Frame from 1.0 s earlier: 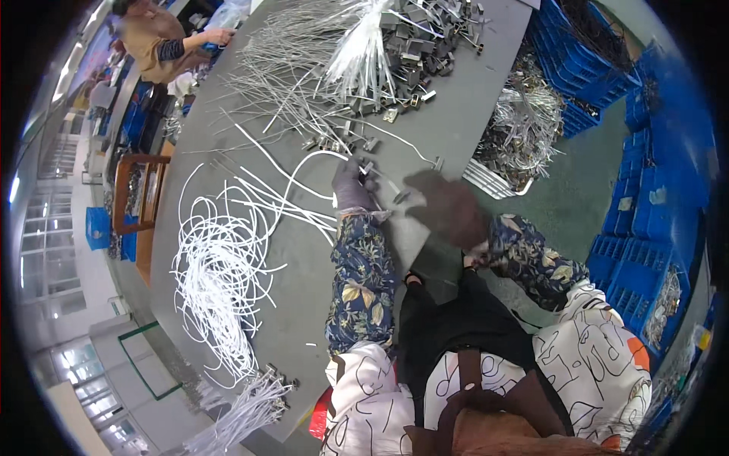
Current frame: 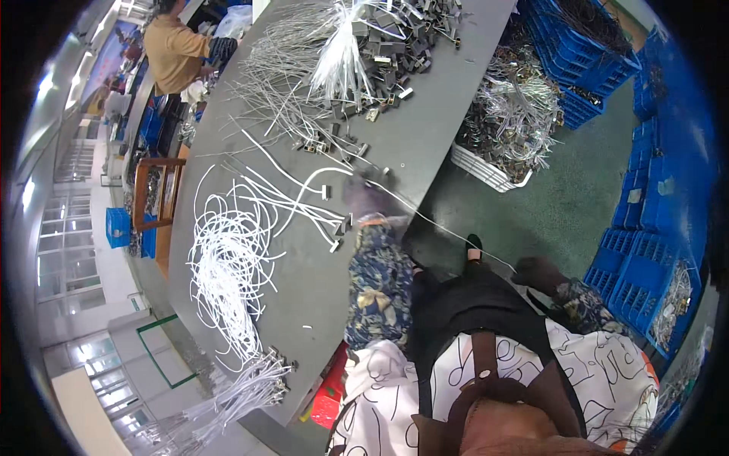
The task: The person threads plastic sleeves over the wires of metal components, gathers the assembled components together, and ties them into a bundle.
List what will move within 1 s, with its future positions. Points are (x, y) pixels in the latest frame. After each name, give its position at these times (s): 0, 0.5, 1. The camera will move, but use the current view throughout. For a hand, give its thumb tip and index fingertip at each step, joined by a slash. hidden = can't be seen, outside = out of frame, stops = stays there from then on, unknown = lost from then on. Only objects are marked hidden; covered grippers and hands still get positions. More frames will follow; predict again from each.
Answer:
white plastic sleeve: (309, 180) (277, 165) (346, 196)
metal component with thin wire: (453, 234) (465, 233) (476, 242)
left hand: (363, 172)/(364, 169) (302, 155)/(310, 153) (386, 200)/(398, 200)
right hand: (517, 282)/(517, 276) (537, 284)/(538, 282) (516, 265)/(518, 260)

